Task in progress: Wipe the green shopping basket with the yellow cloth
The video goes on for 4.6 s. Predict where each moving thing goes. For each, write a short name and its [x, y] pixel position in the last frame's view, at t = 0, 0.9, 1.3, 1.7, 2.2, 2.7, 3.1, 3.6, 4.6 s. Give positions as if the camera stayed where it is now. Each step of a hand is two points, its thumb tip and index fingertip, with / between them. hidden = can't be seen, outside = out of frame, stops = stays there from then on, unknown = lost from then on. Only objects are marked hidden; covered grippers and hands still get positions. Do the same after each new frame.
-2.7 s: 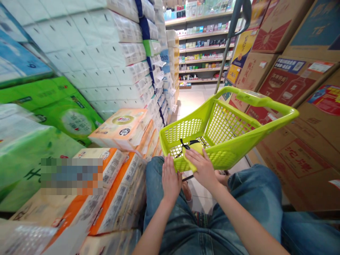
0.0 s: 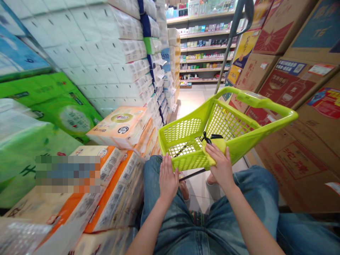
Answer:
yellow cloth with black trim: [215, 149] [212, 150] [181, 159] [214, 150] [181, 160] [211, 149] [181, 159] [212, 149] [210, 149]
right hand: [214, 164]/[203, 148] [210, 163]/[201, 149] [177, 173]/[168, 160] [214, 163]/[203, 149] [176, 173]/[167, 159] [212, 164]/[201, 149] [178, 173]/[168, 159] [212, 163]/[201, 149] [209, 163]/[199, 148]

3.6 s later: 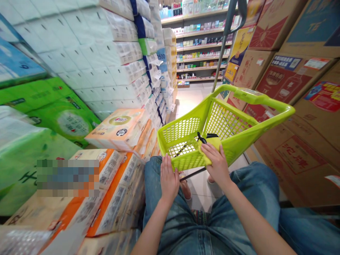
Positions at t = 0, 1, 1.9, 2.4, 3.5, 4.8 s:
yellow cloth with black trim: [210, 148] [208, 148] [210, 147] [182, 157] [191, 155] [207, 150]
right hand: [211, 162]/[200, 148] [209, 162]/[198, 147] [211, 161]/[200, 147] [182, 171]/[170, 159] [195, 168]/[182, 155] [204, 164]/[194, 148]

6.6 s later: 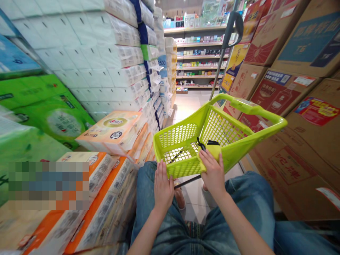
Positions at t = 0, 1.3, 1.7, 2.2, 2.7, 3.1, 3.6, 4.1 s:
yellow cloth with black trim: [210, 156] [179, 163] [210, 154] [177, 164] [210, 154] [177, 164] [205, 155] [178, 164]
right hand: [207, 170]/[198, 154] [176, 179]/[165, 165] [210, 168]/[199, 153] [173, 179]/[162, 165] [208, 167]/[199, 152] [173, 179]/[163, 165] [204, 170]/[195, 154] [178, 179]/[166, 166]

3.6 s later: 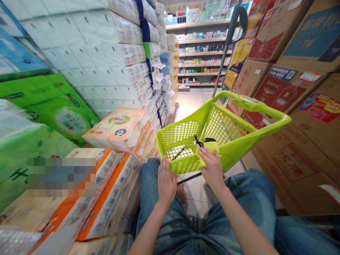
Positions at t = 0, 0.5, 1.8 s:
yellow cloth with black trim: [208, 152] [181, 160] [214, 151]
right hand: [207, 166]/[197, 150] [181, 174]/[169, 161] [214, 164]/[204, 149]

